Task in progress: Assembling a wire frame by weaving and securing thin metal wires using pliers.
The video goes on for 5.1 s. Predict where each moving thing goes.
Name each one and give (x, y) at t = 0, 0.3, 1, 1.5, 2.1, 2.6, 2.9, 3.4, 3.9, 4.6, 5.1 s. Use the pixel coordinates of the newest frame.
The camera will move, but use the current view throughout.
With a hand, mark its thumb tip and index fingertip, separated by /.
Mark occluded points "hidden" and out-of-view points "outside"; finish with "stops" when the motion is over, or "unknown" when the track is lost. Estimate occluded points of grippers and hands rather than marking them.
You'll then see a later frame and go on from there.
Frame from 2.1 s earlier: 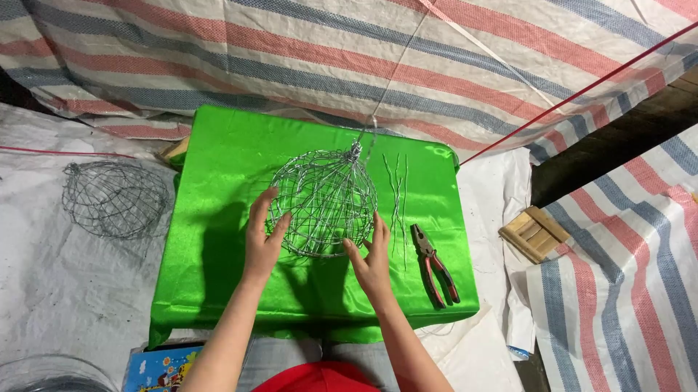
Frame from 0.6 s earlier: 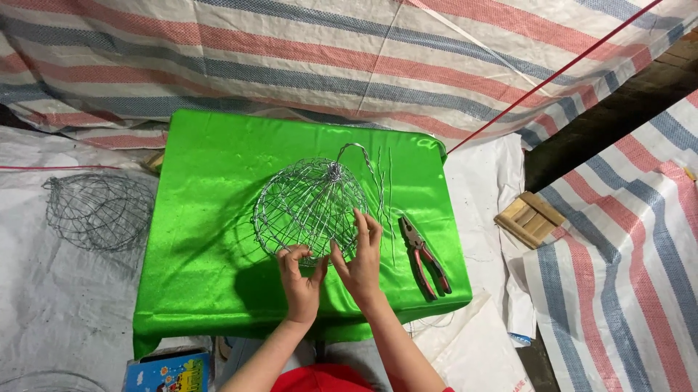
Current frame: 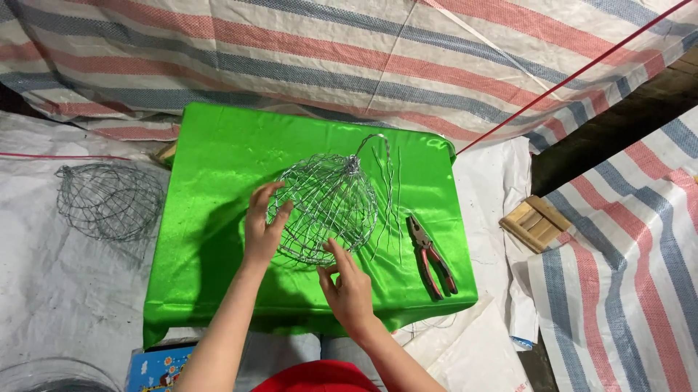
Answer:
silver wire cage with hook: (324, 209) (332, 206) (313, 207) (313, 207) (313, 207) (318, 203) (309, 197) stops
left hand: (290, 203)/(284, 183) (300, 212)/(290, 204) (309, 248)/(299, 237) (314, 246)/(266, 214) (324, 259)/(272, 206) (332, 256)/(284, 207) (330, 245)/(289, 218) (326, 250)/(290, 211) (328, 249)/(290, 211) (327, 248)/(290, 212) (329, 250)/(292, 219)
right hand: (321, 268)/(330, 242) (337, 265)/(356, 234) (357, 236)/(365, 214) (333, 254)/(345, 234) (319, 251)/(335, 246) (333, 244)/(338, 237) (337, 238)/(344, 222) (334, 243)/(347, 232) (335, 241)/(345, 235) (336, 240)/(344, 237) (339, 237)/(349, 228)

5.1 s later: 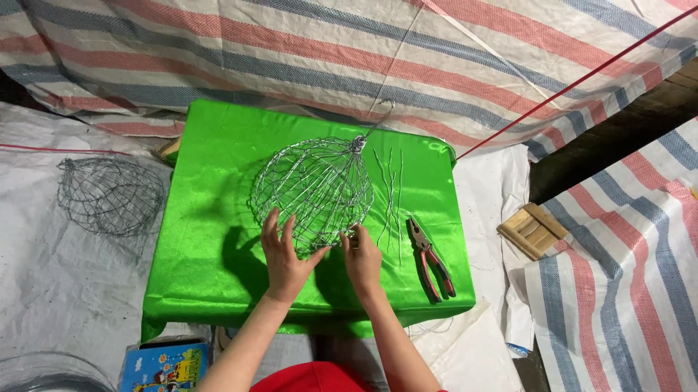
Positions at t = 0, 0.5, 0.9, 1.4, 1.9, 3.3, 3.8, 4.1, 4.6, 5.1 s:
silver wire cage with hook: (313, 196) (321, 204) (324, 201) (326, 198) (326, 194) (311, 197) (331, 210) (332, 220) (314, 221) (313, 219)
left hand: (330, 248)/(295, 216) (329, 247)/(276, 205) (325, 243)/(281, 206) (322, 242)/(280, 204) (324, 242)/(280, 203) (321, 243)/(279, 206) (280, 191)/(274, 176) (284, 217)/(287, 210) (298, 246)/(277, 237) (298, 246)/(279, 233)
right hand: (340, 236)/(349, 228) (366, 234)/(371, 221) (374, 213)/(385, 194) (364, 194)/(369, 176) (365, 198)/(370, 187) (349, 199)/(348, 193) (376, 162)/(376, 163) (365, 184)/(362, 183) (363, 204)/(361, 202) (359, 208)/(352, 192)

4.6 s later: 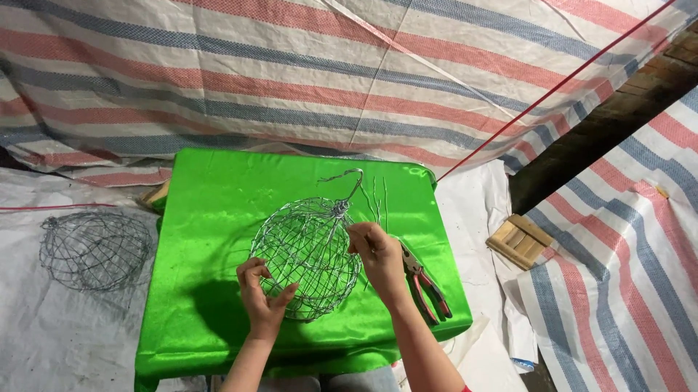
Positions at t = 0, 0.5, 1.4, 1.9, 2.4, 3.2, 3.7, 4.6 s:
right hand: (353, 236)/(350, 235) (349, 241)/(341, 227) (355, 246)/(354, 233) (354, 244)/(345, 232) (352, 242)/(353, 226) (340, 250)/(343, 243) (344, 248)/(348, 240) (334, 254)/(342, 246)

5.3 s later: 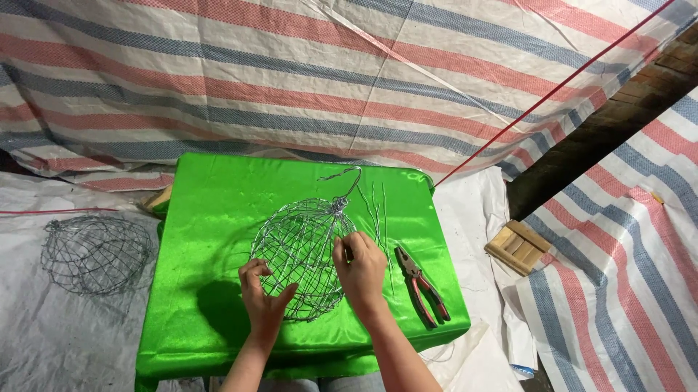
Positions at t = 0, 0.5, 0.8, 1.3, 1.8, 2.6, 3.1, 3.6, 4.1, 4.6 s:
silver wire cage with hook: (304, 257) (305, 258) (303, 258) (304, 258) (305, 259) (305, 255) (308, 255) (309, 252) (318, 249) (329, 233)
red and black pliers: (420, 283) (420, 283) (420, 283) (420, 283) (420, 283) (420, 283) (419, 278) (441, 288) (414, 298) (407, 299)
left hand: (295, 283)/(271, 274) (295, 283)/(275, 282) (293, 282)/(276, 285) (292, 284)/(278, 280) (294, 283)/(277, 289) (298, 281)/(274, 287) (298, 281)/(277, 288) (292, 282)/(260, 267) (348, 210)/(338, 192) (329, 190)/(328, 175)
right hand: (337, 241)/(340, 250) (340, 237)/(341, 253) (338, 237)/(340, 252) (351, 235)/(357, 225) (334, 215)/(331, 197) (346, 216)/(345, 192) (405, 285)/(425, 268) (442, 284)/(433, 287) (411, 296)/(399, 287) (403, 298)/(391, 288)

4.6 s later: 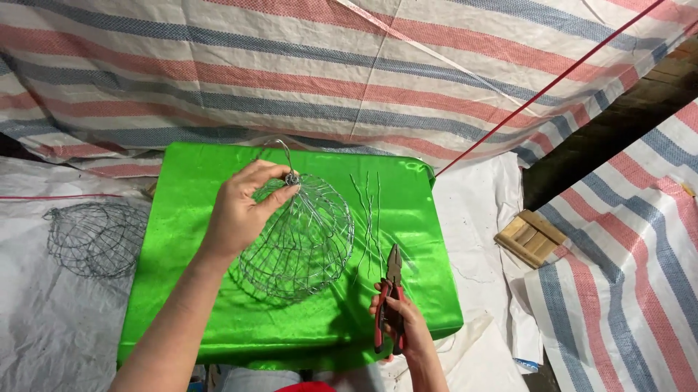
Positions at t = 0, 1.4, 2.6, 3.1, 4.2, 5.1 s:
silver wire cage with hook: (293, 236) (256, 280) (254, 269) (273, 230) (256, 246) (244, 253)
red and black pliers: (390, 299) (336, 285) (382, 282) (415, 269) hidden (392, 285)
left hand: (293, 191)/(295, 174) (271, 221)/(292, 217) (276, 159)/(279, 179) (275, 128)/(272, 152) (274, 152)/(285, 164) (281, 160)/(277, 184)
right hand: (388, 298)/(377, 286) (336, 300)/(320, 275) (378, 286)/(370, 268) (416, 277)/(423, 263) (314, 180)/(295, 187) (295, 162)/(296, 187)

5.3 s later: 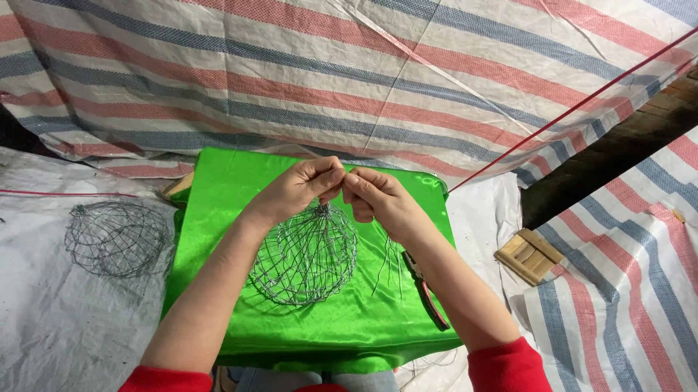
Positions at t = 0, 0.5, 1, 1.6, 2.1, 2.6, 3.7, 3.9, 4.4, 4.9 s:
silver wire cage with hook: (304, 254) (305, 256) (307, 259) (300, 260) (290, 258) (310, 239) (320, 244) (324, 236) (321, 230) (320, 231)
left hand: (340, 172)/(334, 193) (342, 170)/(346, 193) (326, 182)/(344, 169) (364, 227)/(350, 189) (364, 210)/(345, 189) (318, 208)/(294, 156) (348, 196)/(339, 187) (348, 186)/(337, 181) (334, 202)/(313, 180) (315, 218)/(299, 194)
right hand: (350, 175)/(349, 196) (356, 173)/(347, 193) (351, 202)/(338, 193) (337, 208)/(330, 199) (337, 197)/(331, 188) (342, 177)/(334, 168) (401, 189)/(400, 168) (411, 205)/(407, 198) (385, 237)/(392, 236) (366, 220)/(377, 199)

